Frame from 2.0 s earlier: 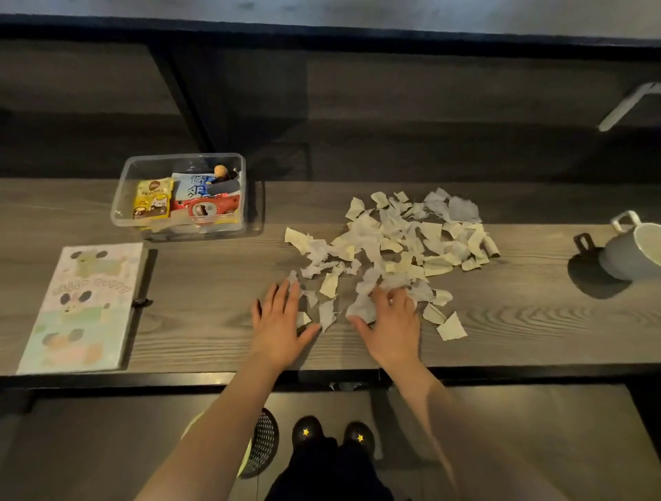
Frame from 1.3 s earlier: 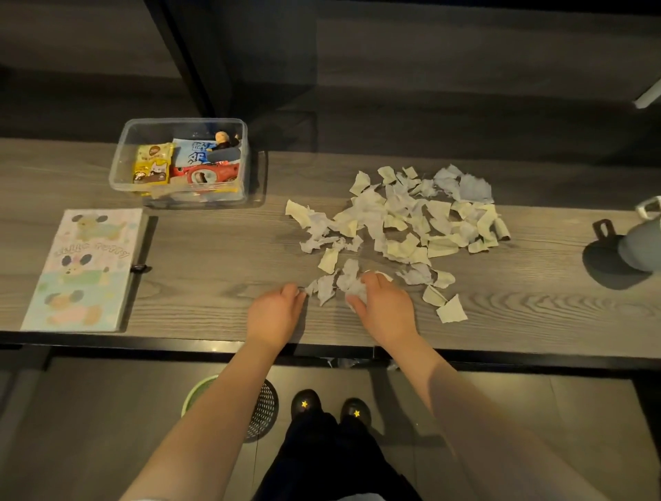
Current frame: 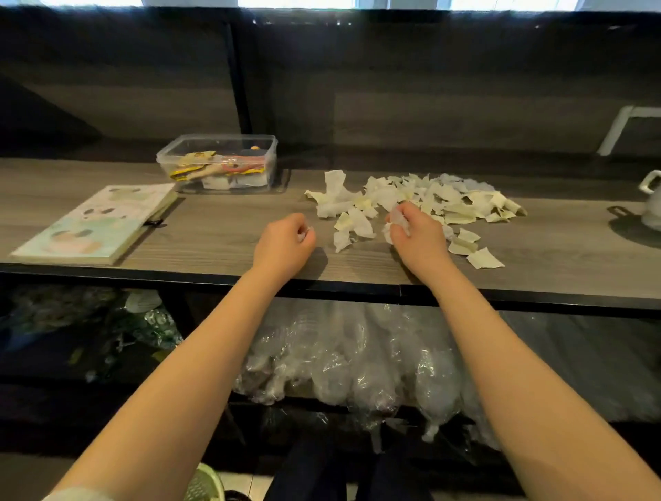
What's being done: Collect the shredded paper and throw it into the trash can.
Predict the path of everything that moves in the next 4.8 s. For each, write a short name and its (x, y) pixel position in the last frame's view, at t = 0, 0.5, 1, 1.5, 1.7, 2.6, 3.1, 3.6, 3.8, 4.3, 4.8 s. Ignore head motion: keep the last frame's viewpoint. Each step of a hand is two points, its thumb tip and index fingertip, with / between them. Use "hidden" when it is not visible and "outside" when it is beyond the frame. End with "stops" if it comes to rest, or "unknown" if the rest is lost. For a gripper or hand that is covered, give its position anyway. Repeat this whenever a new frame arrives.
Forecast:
bunch of torn paper scraps: (302, 233) (156, 337) (66, 475) hidden hidden hidden hidden hidden hidden hidden hidden
bunch of torn paper scraps: (396, 223) (273, 292) (188, 425) (208, 480) (206, 483) outside outside hidden hidden hidden hidden
bunch of torn paper scraps: (471, 248) (471, 248) (471, 248) (471, 248) (471, 248) (471, 248) (471, 248) (471, 248) (471, 248) (462, 241) (485, 233)
left hand: (310, 227)/(304, 238) (165, 316)/(158, 340) (71, 461)/(63, 479) outside outside outside (115, 460)/(108, 448) (213, 332)/(204, 309) (286, 273)/(280, 252) (367, 231)/(355, 203) (347, 223)/(348, 235)
right hand: (396, 225)/(385, 224) (256, 313)/(241, 320) (153, 442)/(141, 453) (174, 481)/(175, 480) (174, 480)/(176, 479) (165, 494)/(167, 479) (149, 456)/(154, 431) (238, 335)/(236, 311) (323, 268)/(314, 258) (464, 221)/(477, 208) (493, 230)/(474, 226)

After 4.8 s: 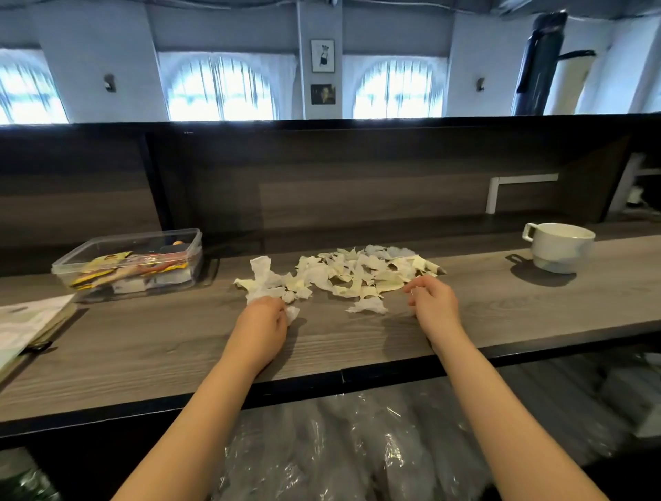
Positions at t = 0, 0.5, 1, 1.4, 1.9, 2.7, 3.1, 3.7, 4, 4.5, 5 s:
bunch of torn paper scraps: (288, 312) (293, 322) (293, 329) (291, 326) (206, 333) outside outside outside outside outside hidden
bunch of torn paper scraps: (413, 296) (368, 302) (366, 302) (366, 293) (279, 334) outside outside outside outside outside hidden
left hand: (278, 309)/(281, 321) (298, 316)/(286, 334) (290, 315)/(291, 321) (301, 320)/(288, 326) (201, 312)/(192, 337) outside outside outside outside outside outside
right hand: (419, 293)/(402, 292) (350, 302)/(364, 293) (361, 287)/(367, 291) (358, 286)/(363, 289) (251, 338)/(262, 342) outside outside outside outside outside outside

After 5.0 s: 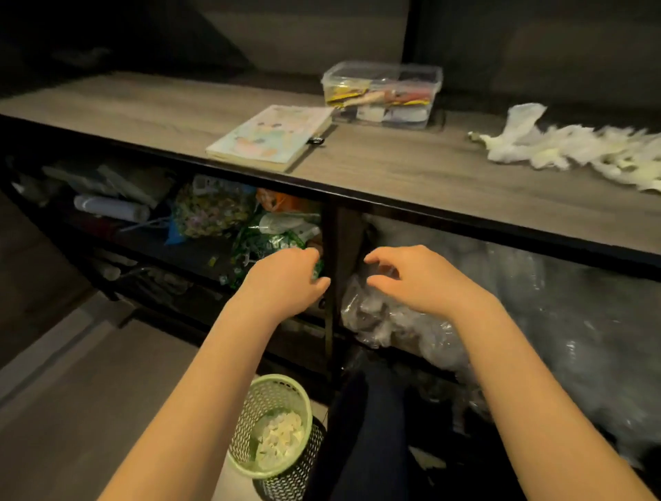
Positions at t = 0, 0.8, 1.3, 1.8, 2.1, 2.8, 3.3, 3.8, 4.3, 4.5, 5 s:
bunch of torn paper scraps: (519, 136) (520, 138) (520, 140) (526, 141) (526, 127) (497, 137) (525, 142) (509, 120) (307, 247) (255, 296) (234, 366)
bunch of torn paper scraps: hidden (637, 149) (626, 165) (625, 158) (622, 155) (562, 194) (622, 155) (638, 90) (379, 234) (312, 285) (260, 358)
left hand: (329, 274)/(316, 257) (557, 150)/(545, 112) (543, 158)/(534, 125) (530, 143)/(526, 151) (529, 128)/(538, 119) (488, 158)/(496, 141) (523, 142)/(533, 144) (523, 116)/(533, 120) (317, 242)/(327, 243) (260, 294)/(268, 291) (230, 370)/(235, 362)
right hand: (366, 277)/(359, 260) (625, 161)/(629, 144) (609, 169)/(649, 166) (648, 154)/(632, 147) (641, 135)/(624, 140) (561, 189)/(544, 192) (627, 139)/(626, 152) (637, 92)/(643, 121) (376, 219)/(384, 239) (314, 275)/(316, 290) (268, 354)/(271, 356)

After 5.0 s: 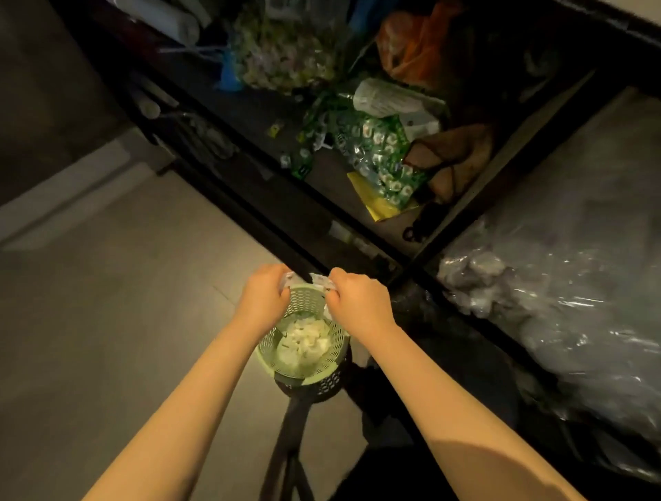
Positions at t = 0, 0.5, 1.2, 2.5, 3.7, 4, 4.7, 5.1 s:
bunch of torn paper scraps: (287, 280) (293, 313) (295, 329) hidden hidden hidden hidden hidden
bunch of torn paper scraps: (324, 286) (307, 313) (308, 331) hidden hidden hidden hidden hidden
left hand: (282, 285)/(288, 274) (290, 321)/(287, 303) (286, 330)/(277, 305) unknown
right hand: (334, 283)/(338, 287) (314, 307)/(314, 297) (315, 326)/(317, 292) unknown

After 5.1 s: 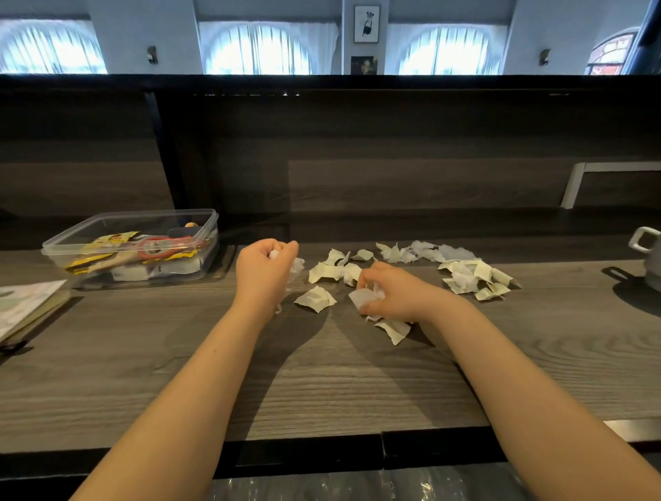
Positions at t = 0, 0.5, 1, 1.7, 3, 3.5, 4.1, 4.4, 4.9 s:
bunch of torn paper scraps: (288, 268) (286, 268) (180, 344) outside outside outside outside outside hidden
bunch of torn paper scraps: (367, 299) (380, 271) (321, 308) outside outside outside outside outside hidden
left hand: (293, 242)/(292, 262) (296, 231)/(281, 252) (208, 253)/(173, 291) outside outside outside outside outside outside
right hand: (357, 311)/(354, 295) (364, 231)/(364, 249) (305, 247)/(303, 278) outside outside outside outside outside outside

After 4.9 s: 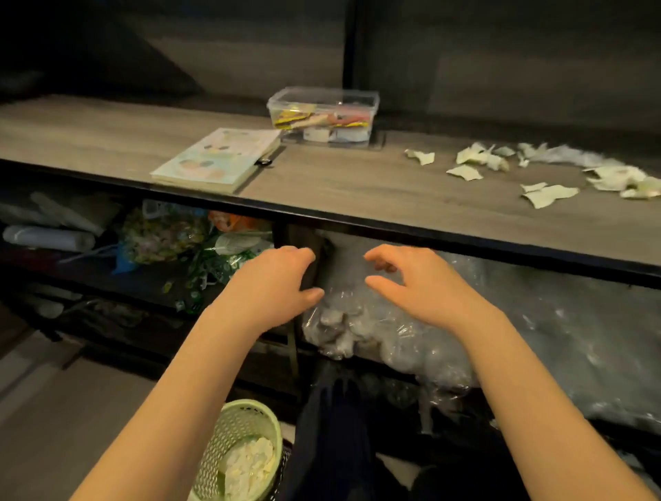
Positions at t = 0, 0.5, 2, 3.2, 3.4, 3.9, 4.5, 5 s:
bunch of torn paper scraps: (547, 193) (547, 193) (548, 175) (493, 156) (510, 178) (515, 163) (529, 142) (465, 152)
bunch of torn paper scraps: (623, 180) (623, 180) (626, 155) (601, 176) (594, 175) (611, 169) (603, 157) (547, 158)
left hand: (326, 288)/(315, 255) (480, 201)/(468, 173) (538, 172)/(534, 179) (501, 161)/(478, 162) (528, 190)/(498, 183) (503, 163)/(499, 173) (518, 145)/(515, 152) (469, 150)/(469, 156)
right hand: (365, 277)/(361, 255) (554, 196)/(547, 182) (646, 148)/(634, 153) (580, 186)/(590, 192) (579, 170)/(588, 179) (602, 165)/(601, 166) (595, 158)/(598, 155) (532, 145)/(521, 153)

